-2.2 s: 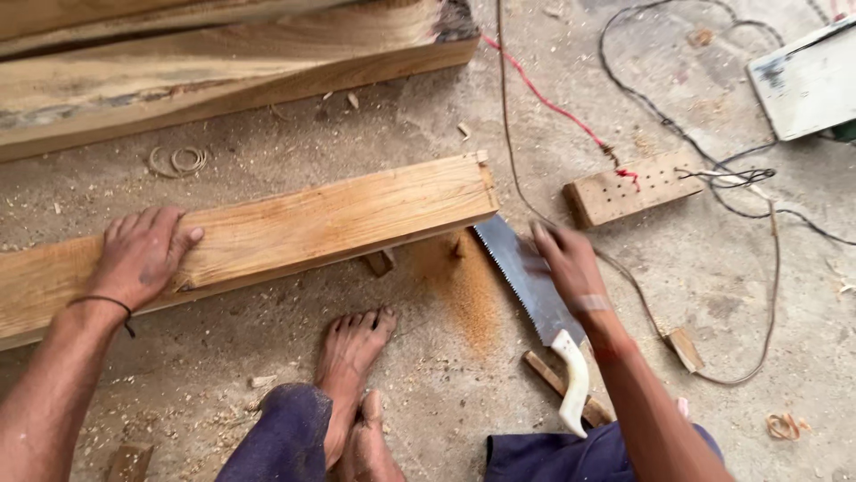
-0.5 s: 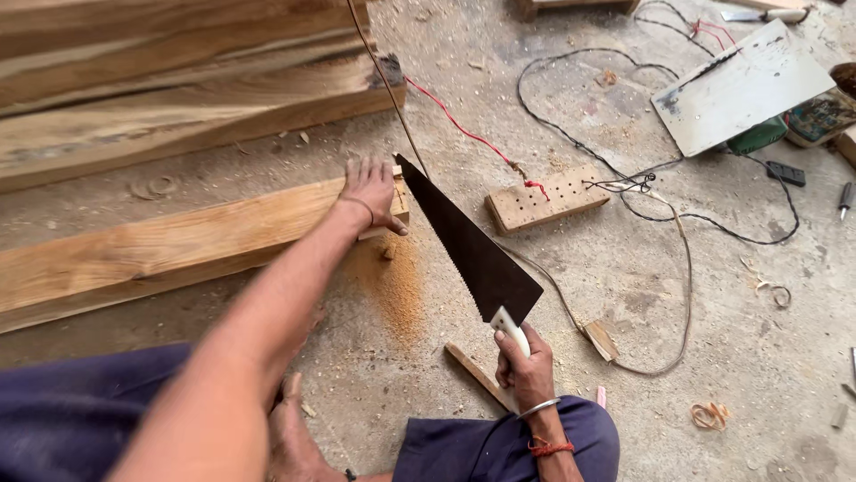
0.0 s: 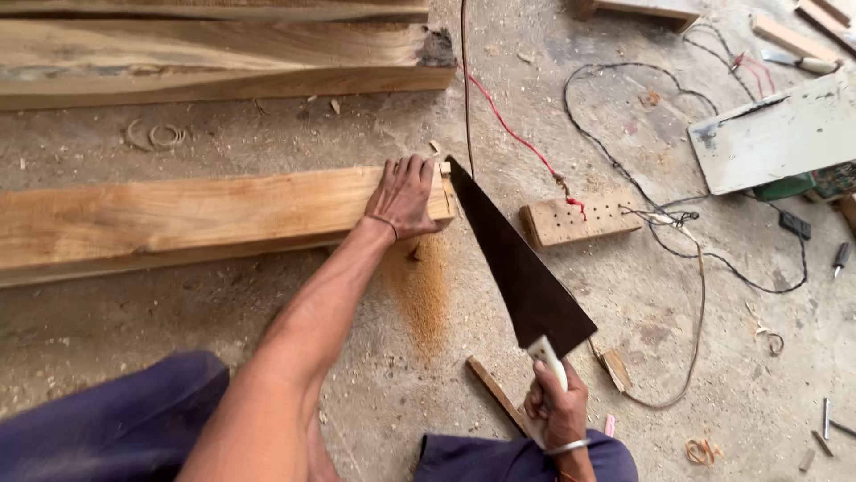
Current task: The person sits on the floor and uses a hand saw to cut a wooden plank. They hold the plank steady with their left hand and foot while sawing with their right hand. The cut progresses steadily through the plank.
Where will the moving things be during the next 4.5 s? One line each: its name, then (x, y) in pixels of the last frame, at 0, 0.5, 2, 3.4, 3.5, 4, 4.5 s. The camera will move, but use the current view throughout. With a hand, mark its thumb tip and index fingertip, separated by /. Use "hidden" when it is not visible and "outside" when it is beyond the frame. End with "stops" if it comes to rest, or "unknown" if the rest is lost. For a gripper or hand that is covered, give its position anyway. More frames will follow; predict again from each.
hand saw with white handle: (526, 284) (523, 283) (516, 337) (509, 309) (493, 278) (521, 320) (510, 309)
left hand: (447, 227)/(425, 161) (433, 238)/(412, 166) (412, 226)/(414, 172) (435, 206)/(421, 169) stops
right hand: (539, 364)/(534, 358) (543, 375)/(535, 366) (539, 438)/(529, 406) (544, 408)/(533, 375) (520, 363)/(515, 331) (547, 432)/(537, 404) (533, 412)/(531, 370)

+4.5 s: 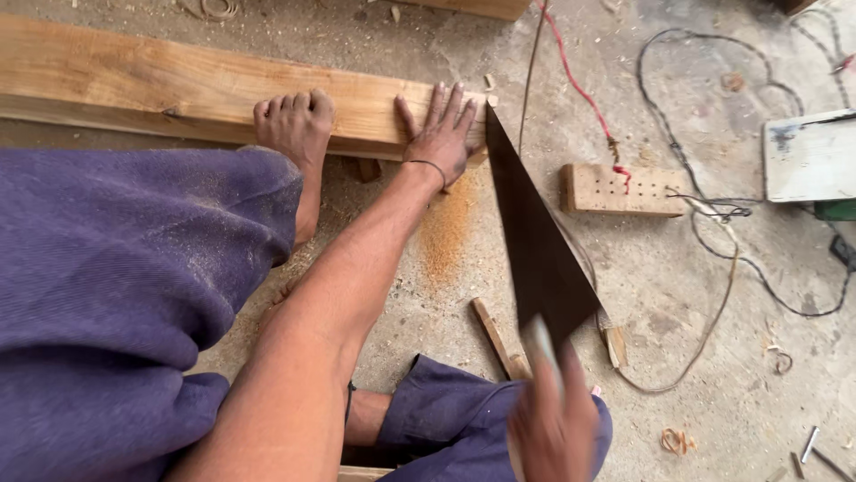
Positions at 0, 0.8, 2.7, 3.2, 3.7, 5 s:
hand saw with white handle: (538, 254) (554, 290) (544, 283) (536, 289) (507, 184) (508, 209)
left hand: (475, 142)/(474, 99) (468, 145)/(475, 102) (470, 142)/(474, 101) (471, 145)/(472, 102) (458, 137)/(474, 96) (469, 138)/(475, 98)
right hand: (533, 358)/(541, 319) (559, 402)/(568, 365) (537, 375)/(542, 339) (533, 397)/(534, 358) (508, 276)/(503, 227) (500, 295)/(502, 258)

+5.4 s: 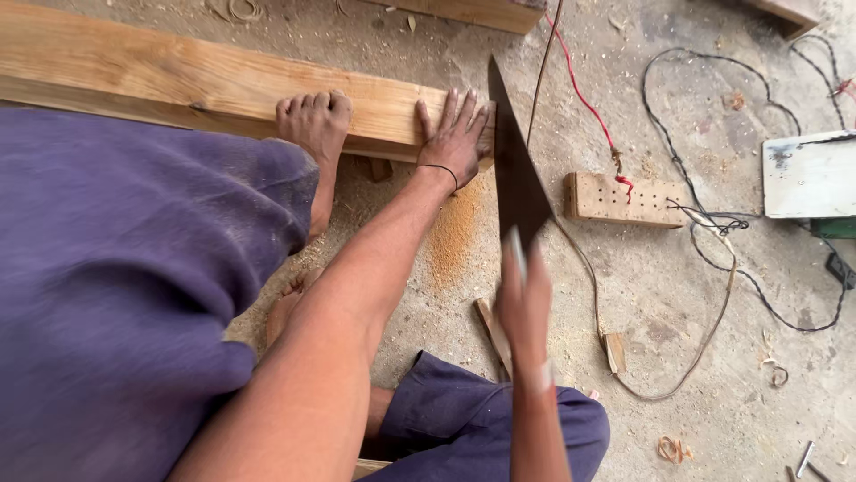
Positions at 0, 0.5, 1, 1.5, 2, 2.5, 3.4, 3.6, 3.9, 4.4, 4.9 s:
hand saw with white handle: (518, 185) (534, 282) (536, 304) (514, 193) (515, 155) (524, 239) (514, 168) (530, 304) (514, 167) (532, 272) (532, 295)
right hand: (512, 250)/(512, 230) (524, 380)/(533, 346) (520, 396)/(522, 364) (498, 271)/(511, 240) (501, 221)/(504, 223) (513, 313)/(520, 300) (504, 247)/(520, 234) (518, 400)/(531, 375) (504, 237)/(510, 231) (523, 361)/(532, 341) (519, 395)/(529, 370)

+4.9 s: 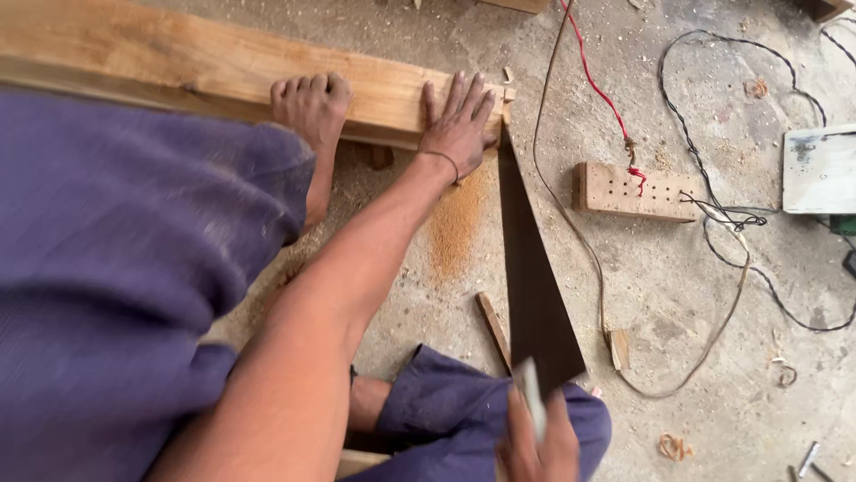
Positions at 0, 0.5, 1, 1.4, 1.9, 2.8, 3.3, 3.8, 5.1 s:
hand saw with white handle: (536, 288) (521, 195) (520, 137) (521, 295) (520, 299) (499, 314) (514, 258) (523, 292) (532, 303)
left hand: (492, 133)/(491, 91) (491, 132)/(492, 88) (493, 136)/(491, 89) (490, 141)/(490, 90) (482, 163)/(490, 77) (458, 170)/(469, 83) (429, 124)/(468, 76) (445, 121)/(472, 74) (459, 128)/(477, 77)
right hand: (519, 390)/(531, 365) (505, 272)/(529, 249) (503, 203)/(513, 195) (504, 395)/(511, 375) (490, 391)/(507, 371) (478, 416)/(491, 387) (500, 346)/(507, 312) (509, 401)/(504, 378) (517, 408)/(515, 382)

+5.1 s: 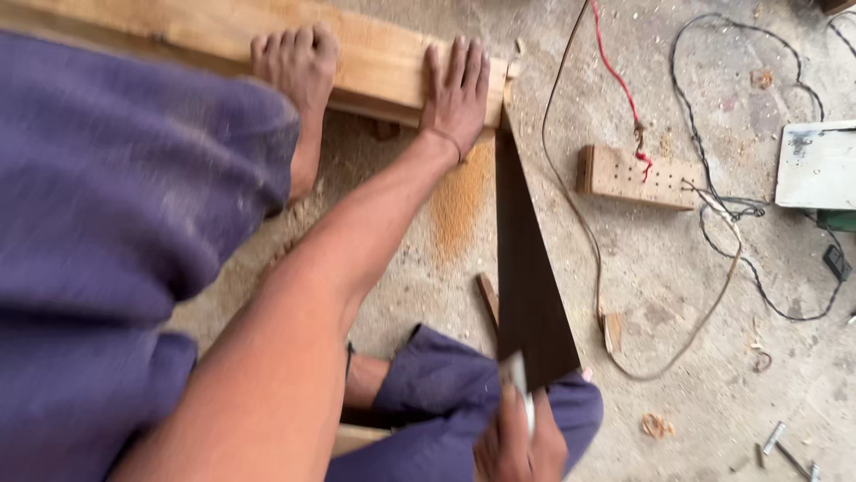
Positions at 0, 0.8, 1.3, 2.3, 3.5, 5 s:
hand saw with white handle: (530, 284) (527, 268) (525, 274) (518, 133) (516, 189) (521, 277)
left hand: (462, 102)/(484, 48) (444, 96)/(484, 55) (464, 109)/(483, 50) (451, 110)/(482, 52) (446, 103)/(480, 57) (450, 102)/(482, 52)
right hand: (511, 386)/(510, 361) (503, 362)/(508, 308) (503, 373)/(498, 355) (505, 222)/(503, 186) (503, 281)/(503, 249) (499, 357)/(505, 335)

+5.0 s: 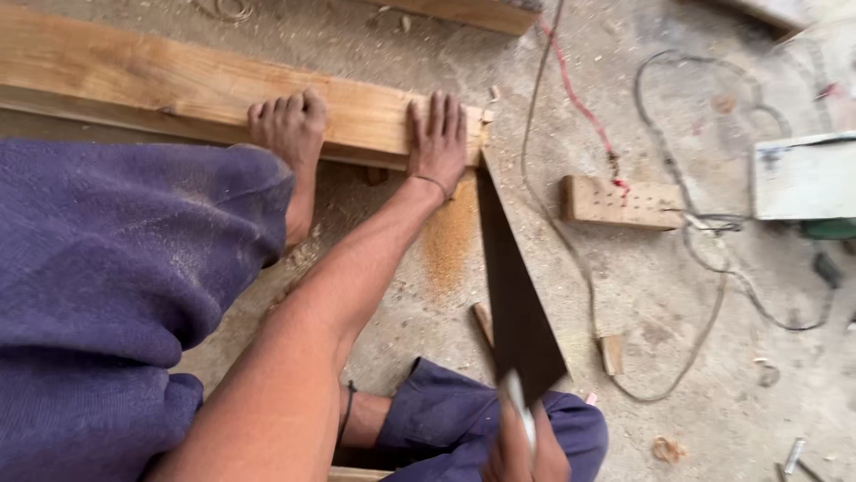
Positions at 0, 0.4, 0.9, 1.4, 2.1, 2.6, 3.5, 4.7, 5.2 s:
hand saw with white handle: (518, 308) (494, 163) (501, 222) (493, 329) (499, 325) (500, 318) (499, 200) (494, 199) (456, 309)
left hand: (436, 147)/(462, 101) (447, 157)/(461, 103) (434, 156)/(459, 107) (430, 152)/(460, 105) (437, 173)/(461, 110) (444, 161)/(463, 96) (438, 161)/(460, 102) (433, 147)/(460, 96) (433, 152)/(459, 109)
right hand: (503, 390)/(507, 367) (485, 237)/(483, 228) (493, 271)/(492, 253) (509, 315)/(492, 314) (497, 392)/(501, 367) (480, 382)/(476, 366) (494, 253)/(483, 262) (487, 263)/(483, 252) (437, 378)/(438, 389)

